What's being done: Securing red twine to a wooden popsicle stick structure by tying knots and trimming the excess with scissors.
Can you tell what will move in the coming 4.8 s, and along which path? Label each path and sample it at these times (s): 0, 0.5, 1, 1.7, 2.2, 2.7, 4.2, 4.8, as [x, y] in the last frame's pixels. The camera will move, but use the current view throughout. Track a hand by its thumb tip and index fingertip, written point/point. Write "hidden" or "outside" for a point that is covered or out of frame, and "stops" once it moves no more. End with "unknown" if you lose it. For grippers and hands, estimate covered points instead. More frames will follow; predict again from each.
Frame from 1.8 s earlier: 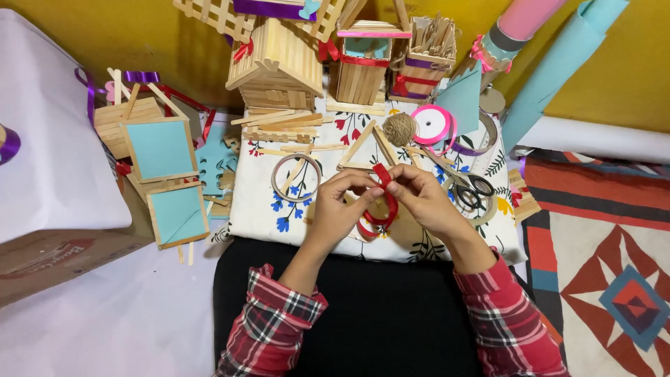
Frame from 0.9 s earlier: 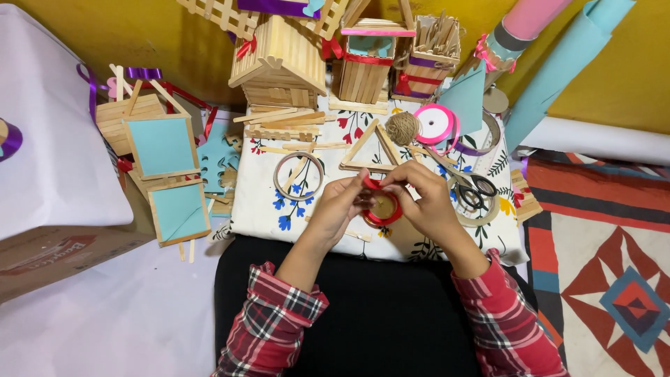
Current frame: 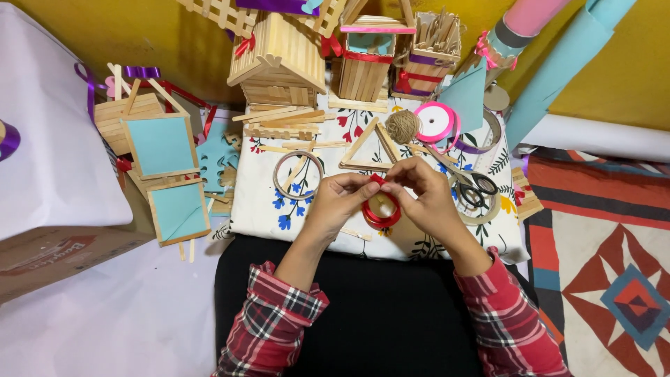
left hand: [381, 187]/[378, 182] [377, 180]/[375, 172] [383, 181]/[380, 178] [371, 177]/[370, 179] [364, 170]/[361, 173] [363, 174]/[359, 179] [374, 177]/[371, 175] [371, 177]/[370, 174]
right hand: [385, 185]/[388, 174] [386, 182]/[398, 169] [392, 169]/[402, 164] [391, 168]/[396, 169] [382, 175]/[380, 172] [384, 170]/[384, 169] [373, 185]/[377, 181] [376, 192]/[378, 191]

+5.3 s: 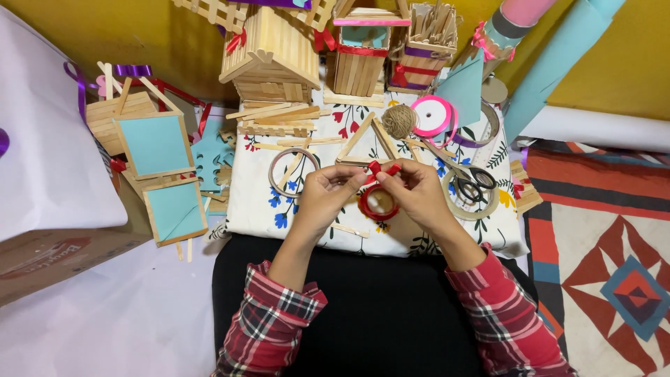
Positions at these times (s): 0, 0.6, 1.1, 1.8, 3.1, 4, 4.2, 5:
left hand: [370, 177]/[365, 170] [374, 184]/[372, 181] [372, 181]/[369, 174] [368, 172]/[365, 172] [349, 159]/[366, 165] [367, 173]/[365, 175] [365, 173]/[364, 175] [371, 179]/[369, 176]
right hand: [375, 177]/[374, 175] [373, 174]/[368, 169] [378, 182]/[378, 176] [370, 185]/[373, 184] [381, 177]/[380, 174] [384, 164]/[377, 158] [385, 167]/[381, 165] [373, 186]/[378, 185]

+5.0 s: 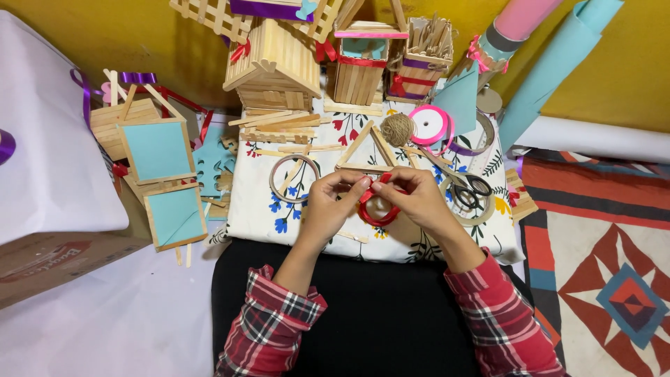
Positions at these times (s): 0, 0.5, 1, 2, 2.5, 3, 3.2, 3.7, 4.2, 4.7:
red ribbon bow: [375, 185] [372, 187] [370, 189] [343, 164] [313, 155] [328, 164] [338, 170] [337, 176] [331, 176] [327, 174]
black-handled scissors: [460, 182] [460, 182] [460, 182] [465, 183] [380, 226] [361, 203] [363, 200] [365, 200] [363, 201] [356, 203]
left hand: [371, 183]/[369, 181] [367, 180]/[366, 181] [378, 199]/[375, 187] [346, 171]/[351, 170] [318, 155]/[314, 154] [332, 165]/[327, 163] [343, 170]/[338, 167] [348, 176]/[336, 179] [344, 173]/[330, 174] [336, 171]/[322, 175]
right hand: [373, 191]/[377, 190] [375, 197]/[375, 196] [379, 194]/[376, 187] [491, 201]/[493, 192] [423, 250]/[384, 256] [386, 229]/[360, 236] [379, 226]/[359, 233] [378, 226]/[360, 231] [374, 230]/[361, 232] [360, 234]/[360, 238]

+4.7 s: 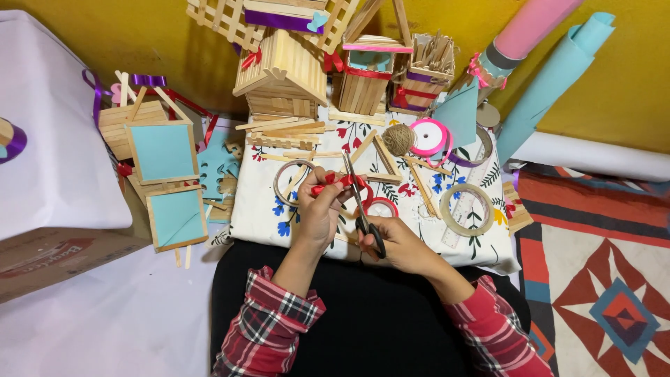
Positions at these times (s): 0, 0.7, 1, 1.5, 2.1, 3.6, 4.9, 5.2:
red ribbon bow: [333, 183] [337, 190] [339, 192] [350, 199] [366, 200] [387, 205] [388, 206] [386, 211]
black-handled scissors: [361, 213] [366, 217] [368, 215] [381, 203] [456, 192] stops
left hand: [342, 180]/[328, 183] [354, 182]/[347, 192] [361, 182]/[348, 194] [372, 193]/[358, 198] [380, 207]/[376, 208] [382, 209]/[382, 202] [381, 203]/[388, 203] [387, 214]/[387, 208]
right hand: [364, 243]/[362, 247] [368, 245]/[362, 243] [373, 246]/[362, 245] [380, 230]/[373, 231] [475, 213]/[476, 204] [389, 212]/[387, 210] [389, 214]/[388, 214] [385, 223]/[386, 220]

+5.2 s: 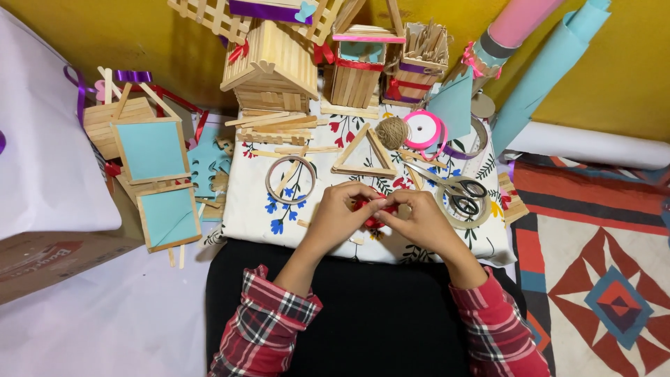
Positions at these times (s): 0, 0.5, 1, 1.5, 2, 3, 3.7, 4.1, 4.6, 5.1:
red ribbon bow: [381, 204] [380, 208] [381, 188] [383, 187] [391, 175] [388, 177] [398, 170] stops
black-handled scissors: [452, 187] [452, 187] [452, 187] [452, 187] [452, 187] [452, 187] [452, 187] [448, 184] [456, 172] [519, 195]
thin white tape roll: [290, 179] [290, 179] [290, 179] [290, 179] [290, 179] [338, 159] [367, 170] [367, 170] [365, 184] [363, 183]
left hand: [382, 208]/[381, 202] [379, 199]/[376, 198] [378, 196]/[376, 191] [380, 207]/[379, 197] [366, 188]/[362, 176] [347, 182]/[344, 177] [377, 194]/[372, 165] [371, 188]/[371, 169] [370, 191]/[369, 168] [369, 191]/[366, 166]
right hand: [380, 217]/[381, 213] [376, 217]/[374, 213] [385, 197]/[383, 192] [382, 191]/[384, 189] [393, 176]/[392, 174] [393, 173]/[396, 159] [421, 183]/[418, 158] [471, 213]/[475, 200] [462, 204]/[480, 191] [519, 228]/[556, 206]

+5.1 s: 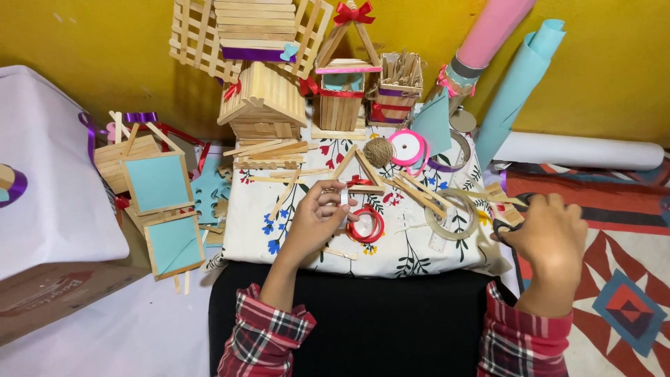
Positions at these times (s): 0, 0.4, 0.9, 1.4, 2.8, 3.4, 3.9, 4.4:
red ribbon bow: [359, 182] [359, 182] [359, 182] [359, 182] hidden [341, 180] [332, 197] [318, 198]
black-handled scissors: [502, 204] [435, 208] [399, 220] [402, 219] [438, 204] stops
thin white tape roll: [342, 201] [341, 207] [337, 212] [340, 216] [334, 212] [303, 206] [296, 203] [296, 203]
left hand: [348, 209]/[344, 186] [345, 214]/[343, 190] [351, 224]/[350, 197] [351, 225]/[352, 200] [340, 220]/[351, 187] [336, 219]/[330, 193] [345, 198]/[344, 194] [332, 197]/[335, 195]
right hand: [502, 235]/[534, 212] [441, 233]/[440, 214] [418, 234]/[415, 222] [419, 231]/[417, 220] [355, 190]/[355, 186] [358, 182]/[352, 158] [351, 198]/[350, 169] [361, 195]/[342, 177]

